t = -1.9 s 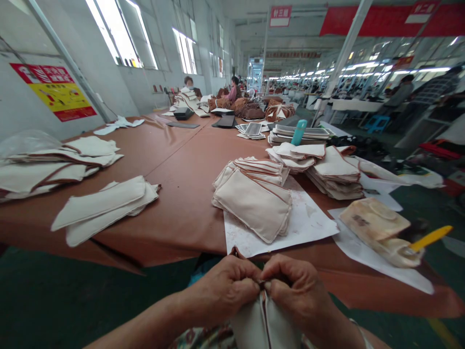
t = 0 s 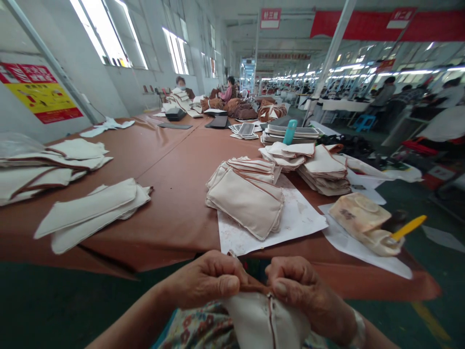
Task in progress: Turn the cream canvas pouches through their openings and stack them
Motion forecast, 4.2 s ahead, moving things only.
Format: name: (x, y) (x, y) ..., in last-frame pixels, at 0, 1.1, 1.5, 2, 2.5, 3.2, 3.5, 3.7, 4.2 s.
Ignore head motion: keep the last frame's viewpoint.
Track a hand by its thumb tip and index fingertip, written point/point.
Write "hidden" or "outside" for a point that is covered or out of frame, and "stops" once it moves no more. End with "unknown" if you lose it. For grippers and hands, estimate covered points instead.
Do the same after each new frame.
cream canvas pouch with brown lining: (264, 316) (223, 307) (235, 310) (243, 309) (253, 310) (253, 308) (255, 310) (255, 311) (258, 318)
left hand: (242, 289)/(241, 303) (219, 268)/(219, 275) (242, 278)/(245, 274) (252, 275)/(248, 282) (252, 272)/(246, 282) (254, 269)/(250, 277) (263, 269)/(245, 282) (262, 275)/(251, 286) (265, 291)/(256, 299)
right hand: (274, 288)/(283, 299) (240, 286)/(250, 286) (250, 275)/(243, 269) (253, 267)/(256, 280) (247, 273)/(258, 277) (259, 271)/(258, 276) (263, 275)/(259, 283) (269, 275)/(265, 273) (277, 296)/(275, 298)

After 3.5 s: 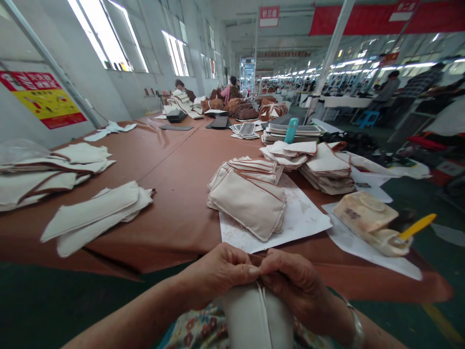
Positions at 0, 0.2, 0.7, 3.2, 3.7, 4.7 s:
cream canvas pouch with brown lining: (258, 316) (258, 317) (259, 323) (300, 145) stops
cream canvas pouch with brown lining: (246, 204) (246, 204) (246, 204) (246, 204) (247, 199) (77, 232)
left hand: (265, 273)/(247, 286) (264, 279)/(254, 290) (268, 297)/(258, 305) (263, 204)/(267, 190) (271, 195)/(269, 198) (143, 202)/(138, 203)
right hand: (265, 279)/(261, 287) (271, 279)/(267, 277) (280, 302)/(278, 303) (302, 159)/(300, 160) (300, 200)/(298, 202) (254, 198)/(254, 192)

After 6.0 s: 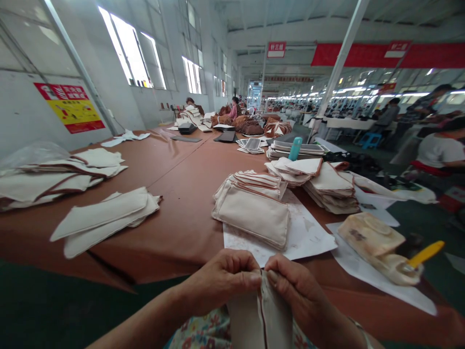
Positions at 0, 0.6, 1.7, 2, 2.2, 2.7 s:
cream canvas pouch with brown lining: (260, 316) (268, 315) (271, 333) (277, 338) (278, 344) (280, 339)
left hand: (263, 279)/(257, 287) (265, 274)/(260, 287) (281, 297)/(270, 306) (282, 306)/(272, 316) (283, 308)/(272, 316) (291, 323)/(272, 309)
right hand: (269, 272)/(270, 289) (264, 274)/(272, 284) (287, 310)/(279, 309) (286, 292)/(295, 320) (285, 306)/(298, 326) (284, 294)/(298, 311)

